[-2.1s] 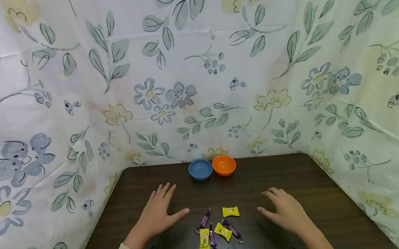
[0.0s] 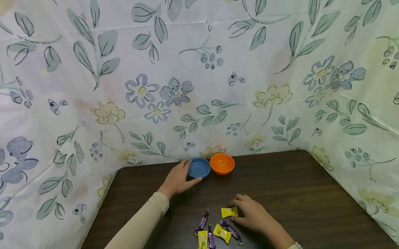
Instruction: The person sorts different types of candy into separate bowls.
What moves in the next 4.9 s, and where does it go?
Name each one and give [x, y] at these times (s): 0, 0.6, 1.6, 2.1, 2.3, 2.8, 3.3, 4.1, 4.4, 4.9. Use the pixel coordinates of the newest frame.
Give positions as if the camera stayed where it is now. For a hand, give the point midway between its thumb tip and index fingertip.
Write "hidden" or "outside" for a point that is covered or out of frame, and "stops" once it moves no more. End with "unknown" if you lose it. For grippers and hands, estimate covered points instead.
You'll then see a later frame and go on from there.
yellow wrapped candy: [229, 212] [229, 212] [232, 210] [231, 194] [226, 186] [217, 174] [210, 168] [206, 167] [200, 172] [200, 172]
right hand: [229, 216] [227, 218] [230, 213] [229, 197] [225, 189] [216, 177] [210, 170] [204, 165] [205, 167] [207, 176]

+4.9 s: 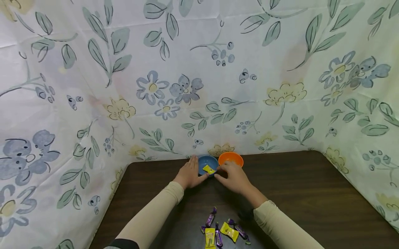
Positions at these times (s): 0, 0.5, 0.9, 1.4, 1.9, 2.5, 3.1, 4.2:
yellow wrapped candy: [229, 232] [229, 232] [229, 232] [229, 231] [230, 232] [230, 232] [230, 221] [224, 192]
right hand: [215, 175] [217, 202] [220, 223] [225, 235] [226, 238] [226, 238] [226, 227] [223, 196]

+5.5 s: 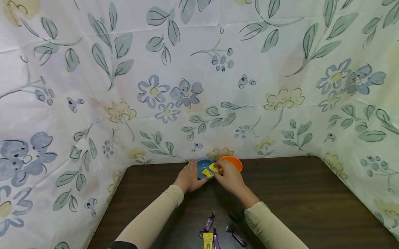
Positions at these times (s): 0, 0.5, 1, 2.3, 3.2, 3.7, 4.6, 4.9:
right hand: [213, 171] [212, 169] [210, 168] [211, 190] [204, 242] [201, 247] outside outside

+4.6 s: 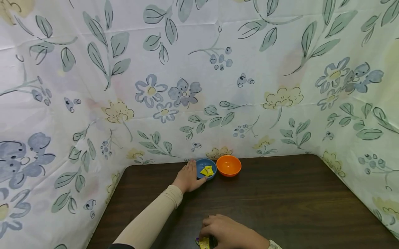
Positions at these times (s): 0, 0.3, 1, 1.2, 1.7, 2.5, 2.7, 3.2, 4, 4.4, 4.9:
yellow wrapped candy: [204, 243] [205, 245] [207, 245] [208, 244] [208, 245] [210, 227] [213, 218] [220, 199] [217, 171] [213, 165] [211, 172]
right hand: outside outside outside outside outside [207, 232] [210, 224] [217, 203] [214, 173] [210, 168] [215, 167]

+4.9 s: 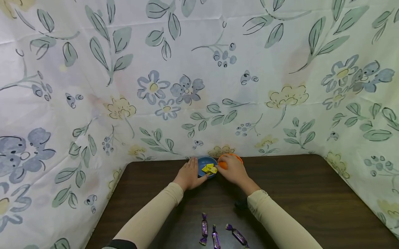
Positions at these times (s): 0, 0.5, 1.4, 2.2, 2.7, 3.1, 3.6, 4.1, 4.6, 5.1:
purple twist-wrapped candy: [204, 228] [204, 228] [204, 228] [204, 228] [204, 228] [201, 229] [203, 229] [204, 226] [208, 214] [212, 194]
left hand: [202, 168] [202, 168] [203, 181] [209, 201] [209, 223] [207, 229] [206, 230] [200, 233] [203, 220] [211, 197]
right hand: [217, 165] [226, 162] [233, 162] stops

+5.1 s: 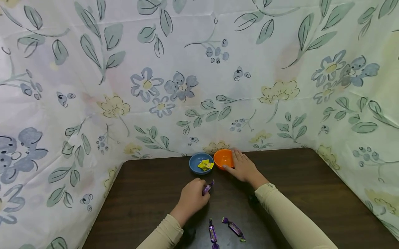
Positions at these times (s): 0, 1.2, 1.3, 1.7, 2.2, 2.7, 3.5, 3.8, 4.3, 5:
purple twist-wrapped candy: [207, 189] [222, 162] [228, 164] stops
purple twist-wrapped candy: [213, 234] [213, 234] [213, 234] [213, 234] [213, 234] [213, 234] [214, 239] [214, 239] [210, 224] [205, 188]
left hand: [207, 193] [222, 158] [222, 158] [219, 169] [218, 195] [215, 227] [214, 241] [212, 240] [206, 225] [203, 192]

